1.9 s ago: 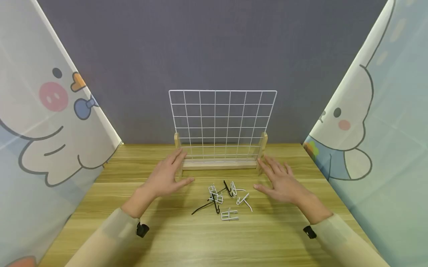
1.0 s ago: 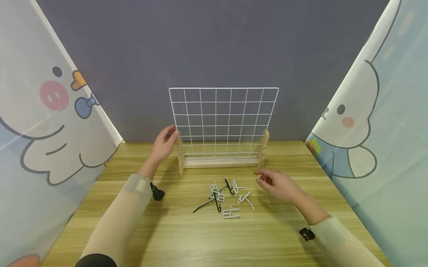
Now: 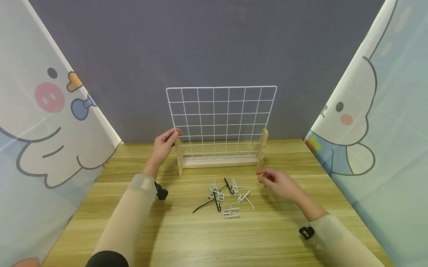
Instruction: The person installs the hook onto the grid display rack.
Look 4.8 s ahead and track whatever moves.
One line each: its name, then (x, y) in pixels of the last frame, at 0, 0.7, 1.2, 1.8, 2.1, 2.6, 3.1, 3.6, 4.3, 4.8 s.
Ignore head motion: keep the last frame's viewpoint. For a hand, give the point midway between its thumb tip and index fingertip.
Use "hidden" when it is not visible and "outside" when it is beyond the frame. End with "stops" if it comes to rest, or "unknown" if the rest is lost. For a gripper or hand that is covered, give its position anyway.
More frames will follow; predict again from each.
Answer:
right hand: (259, 180) (253, 192) (250, 196) (253, 193) (254, 192) (257, 193) (254, 200) (253, 200) (255, 200) (255, 197)

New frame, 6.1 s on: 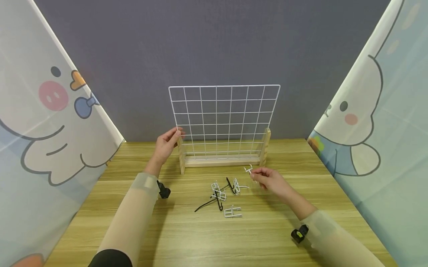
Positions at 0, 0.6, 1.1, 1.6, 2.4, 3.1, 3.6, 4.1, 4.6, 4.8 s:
white metal hook: (249, 171) (247, 165) (246, 161) (246, 155) (247, 146) (250, 141) (250, 141) (252, 132) (253, 125) (253, 122)
right hand: (252, 177) (248, 171) (247, 166) (248, 161) (249, 151) (252, 145) (252, 146) (253, 137) (254, 129) (253, 126)

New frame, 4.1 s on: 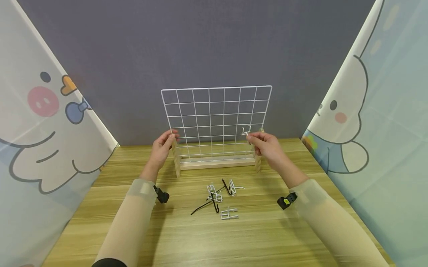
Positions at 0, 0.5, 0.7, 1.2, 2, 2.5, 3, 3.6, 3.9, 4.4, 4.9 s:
white metal hook: (247, 133) (247, 125) (247, 123) (246, 119) stops
right hand: (248, 138) (249, 129) (248, 126) (246, 122) (245, 122) (244, 122) (245, 122) (245, 122) (245, 123) (246, 124) (248, 126)

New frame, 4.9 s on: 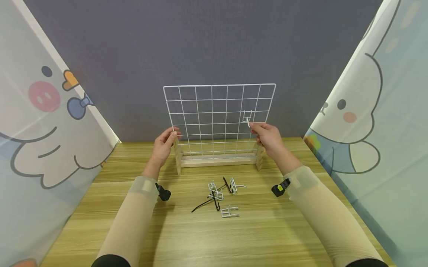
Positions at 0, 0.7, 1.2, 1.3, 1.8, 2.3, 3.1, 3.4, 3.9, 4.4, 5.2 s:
right hand: (251, 125) (250, 131) (247, 146) (247, 150) (244, 167) (238, 179) (239, 186) stops

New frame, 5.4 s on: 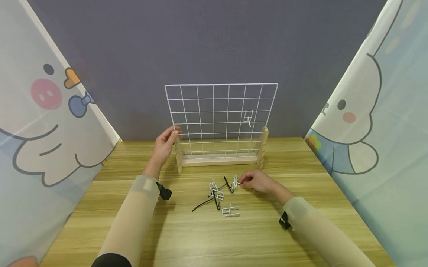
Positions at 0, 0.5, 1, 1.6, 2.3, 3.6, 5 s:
white metal hook: (237, 182) (237, 181) (237, 181) (238, 180) (237, 180) (237, 180) (238, 171)
right hand: (240, 189) (241, 188) (241, 188) (241, 179) (240, 178) (240, 188) (240, 178)

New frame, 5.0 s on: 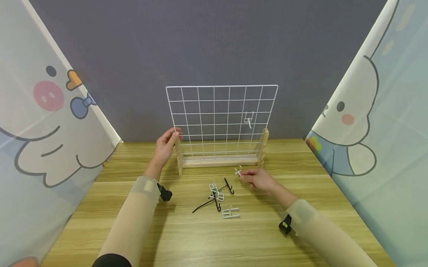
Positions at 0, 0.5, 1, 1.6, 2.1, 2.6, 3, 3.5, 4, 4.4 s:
white metal hook: (239, 172) (238, 161) (233, 157) (224, 147) (214, 139) (211, 132) (208, 128) (205, 121) stops
right hand: (240, 179) (237, 169) (233, 164) (223, 153) (213, 145) (207, 137) (205, 131) (202, 126) stops

